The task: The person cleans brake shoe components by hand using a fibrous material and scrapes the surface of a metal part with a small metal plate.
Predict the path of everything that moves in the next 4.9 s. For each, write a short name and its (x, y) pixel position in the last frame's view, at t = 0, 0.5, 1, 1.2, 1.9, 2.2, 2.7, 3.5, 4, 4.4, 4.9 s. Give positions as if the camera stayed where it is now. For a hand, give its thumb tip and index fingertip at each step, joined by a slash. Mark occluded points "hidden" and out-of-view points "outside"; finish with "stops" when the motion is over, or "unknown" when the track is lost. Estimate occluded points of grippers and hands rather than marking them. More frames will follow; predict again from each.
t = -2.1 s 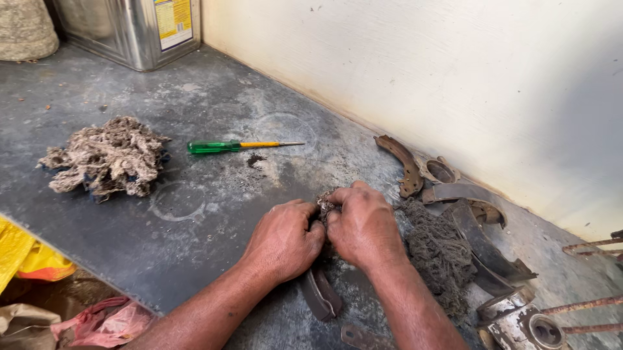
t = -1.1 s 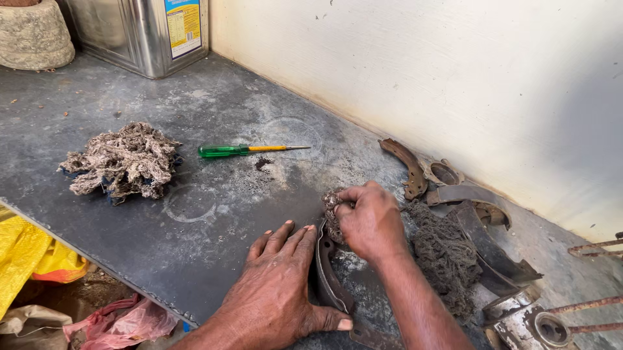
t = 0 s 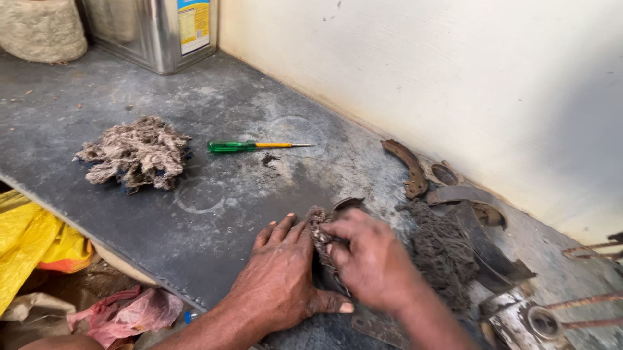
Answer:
dark curved brake shoe: (324, 255) (330, 245) (347, 219) (322, 226) (342, 219) (337, 218) (333, 228) (325, 202) (280, 153) (248, 132) (248, 126)
small brownish wad of cotton waste: (321, 233) (389, 265) (394, 240) (362, 226) (382, 237) (367, 233) (452, 243) (406, 235) (379, 177) (288, 163) (295, 156)
left hand: (349, 318)/(313, 223) (340, 317)/(334, 213) (309, 283)/(332, 251) (318, 280)/(320, 208) (321, 272)/(315, 204) (315, 269)/(318, 199) (310, 225)/(296, 223) (274, 175)/(281, 201) (216, 138)/(236, 166) (179, 119)/(207, 141) (181, 118)/(210, 142)
right hand: (333, 250)/(326, 233) (406, 261)/(395, 255) (410, 246)/(400, 228) (377, 242)/(361, 225) (398, 249)/(389, 229) (381, 248)/(367, 228) (470, 246)/(460, 222) (397, 248)/(412, 226) (377, 182)/(380, 170) (293, 158)/(294, 149) (303, 165)/(296, 151)

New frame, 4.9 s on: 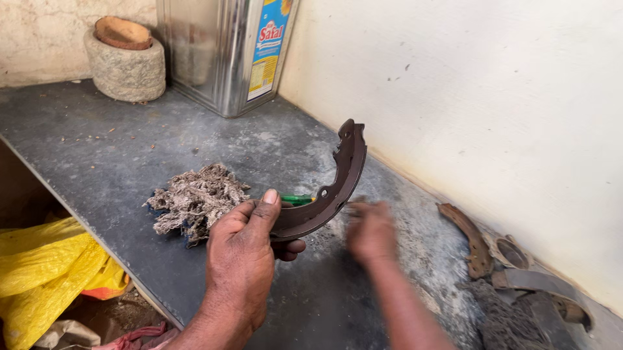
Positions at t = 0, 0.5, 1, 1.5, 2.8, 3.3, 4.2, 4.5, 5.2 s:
dark curved brake shoe: (334, 198) (384, 258) (372, 259) (429, 347) outside (363, 309) (367, 304) (375, 335) outside
small brownish wad of cotton waste: (354, 212) (448, 315) (426, 313) (358, 310) outside (370, 341) (361, 338) outside (412, 315)
left hand: (270, 188)/(292, 211) (325, 235)/(340, 257) (319, 232)/(328, 252) (355, 279)/(344, 298) (395, 285)/(362, 300) (385, 247)/(361, 244) (382, 237)/(373, 240) (392, 241)/(381, 241) (404, 259)/(400, 268)
right hand: (363, 223)/(355, 206) (448, 334)/(449, 302) (422, 326)/(427, 298) (361, 348)/(354, 313) outside outside/(371, 345) outside/(364, 332) outside (428, 321)/(431, 280)

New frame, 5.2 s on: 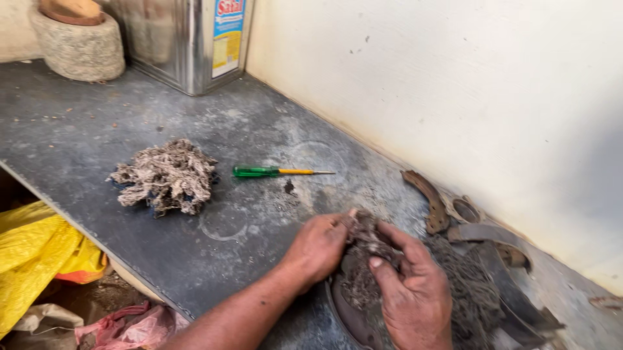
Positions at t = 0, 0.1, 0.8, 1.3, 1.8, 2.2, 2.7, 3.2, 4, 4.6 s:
dark curved brake shoe: (343, 301) (345, 297) (394, 247) stops
small brownish wad of cotton waste: (364, 258) (373, 260) (412, 269) (386, 258) (456, 262) (424, 257) (418, 258) (460, 268) (433, 257) (458, 267)
left hand: (355, 209)/(356, 221) (365, 211)/(366, 225) (322, 188)/(378, 208) (345, 201)/(411, 235) (363, 208)/(420, 252) (418, 238)/(429, 263) (407, 233)/(416, 251) (410, 228)/(436, 255) (398, 221)/(451, 261) (391, 227)/(448, 263)
right hand: (376, 261)/(381, 228) (389, 266)/(394, 237) (430, 293)/(432, 255) (384, 280)/(387, 258) (458, 258)/(468, 248) (434, 257)/(432, 250) (416, 258)/(419, 243) (483, 248)/(479, 238) (425, 269)/(434, 246) (466, 259)/(461, 254)

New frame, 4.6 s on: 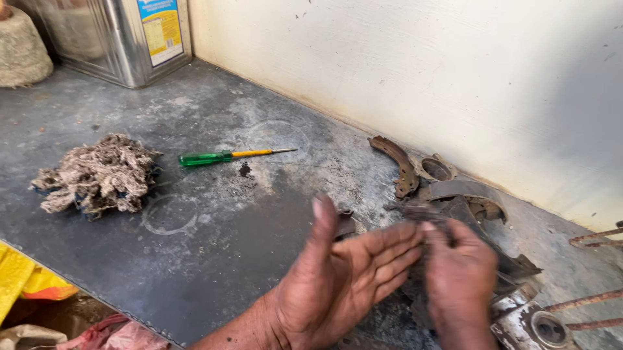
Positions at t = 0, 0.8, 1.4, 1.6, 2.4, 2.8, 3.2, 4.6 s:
dark curved brake shoe: (343, 227) (343, 227) (343, 227) (343, 227) (343, 227) (306, 277) (308, 280) (309, 273)
small brownish wad of cotton waste: (421, 233) (404, 223) (388, 205) (250, 269) (377, 281) (373, 290) (397, 239) (397, 239)
flat narrow metal scraping plate: hidden hidden hidden hidden hidden (363, 349) (363, 349) (351, 319)
left hand: (312, 200)/(399, 231) (291, 185)/(373, 227) (382, 243)/(393, 238) (379, 229)/(366, 192) (309, 200)/(307, 187) (325, 227)/(321, 217) (322, 222)/(314, 210) outside/(311, 228)
right hand: (426, 224)/(422, 219) (410, 221)/(411, 205) (394, 213)/(397, 201) (345, 264)/(346, 240) (389, 270)/(380, 246) (392, 286)/(373, 271) outside/(368, 337) (359, 336)/(360, 317)

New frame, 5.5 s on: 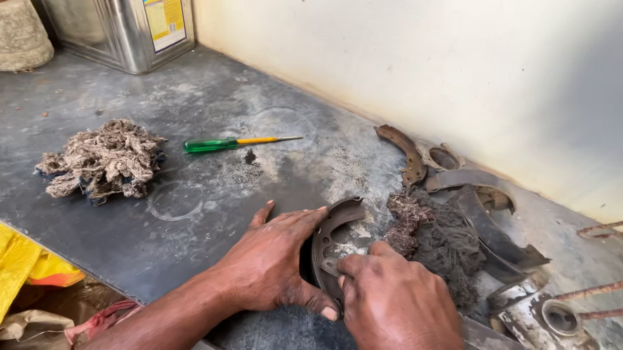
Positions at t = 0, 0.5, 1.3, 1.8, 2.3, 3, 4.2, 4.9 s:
flat narrow metal scraping plate: (399, 304) (408, 314) (422, 307) (383, 287) (348, 269) (368, 295) (370, 284) (348, 280)
left hand: (331, 326)/(321, 206) (325, 317)/(316, 203) (324, 316)/(315, 202) (329, 317)/(317, 203) (331, 315)/(320, 203) (333, 317)/(331, 204) (337, 318)/(322, 204) (339, 315)/(323, 205)
right hand: (351, 288)/(349, 277) (354, 298)/(353, 294) (345, 282)/(337, 276) (349, 285)/(342, 279) (339, 275)/(338, 263) (374, 308)/(373, 288) (382, 301)/(384, 283) (351, 294)/(350, 265)

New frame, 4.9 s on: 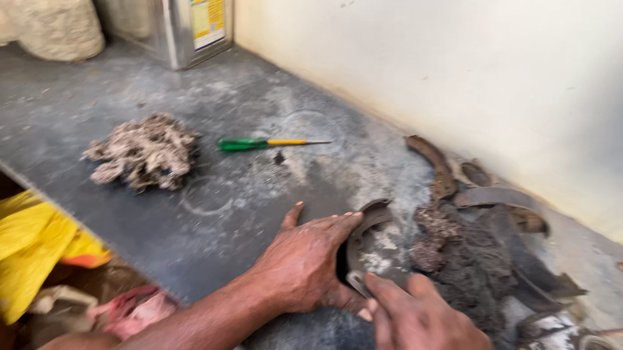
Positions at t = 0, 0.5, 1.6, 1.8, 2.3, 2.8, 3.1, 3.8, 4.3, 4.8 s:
flat narrow metal scraping plate: (370, 292) (373, 278) (363, 258) (375, 285) (388, 296) (384, 312) (396, 288) (365, 281) (373, 287) (394, 282)
left hand: (364, 327)/(348, 214) (363, 329)/(350, 215) (368, 329)/(348, 215) (362, 325)/(351, 208) (359, 322)/(350, 217) (351, 316)/(364, 223) (354, 323)/(364, 221) (357, 328)/(360, 219) stops
right hand: (373, 307)/(372, 277) (376, 287)/(376, 272) (370, 272)/(370, 260) (375, 294)/(373, 279) (375, 306)/(380, 288) (378, 328)/(383, 294) (399, 299)/(404, 249) (377, 294)/(375, 276) (381, 299)/(378, 278) (389, 292)/(386, 262)

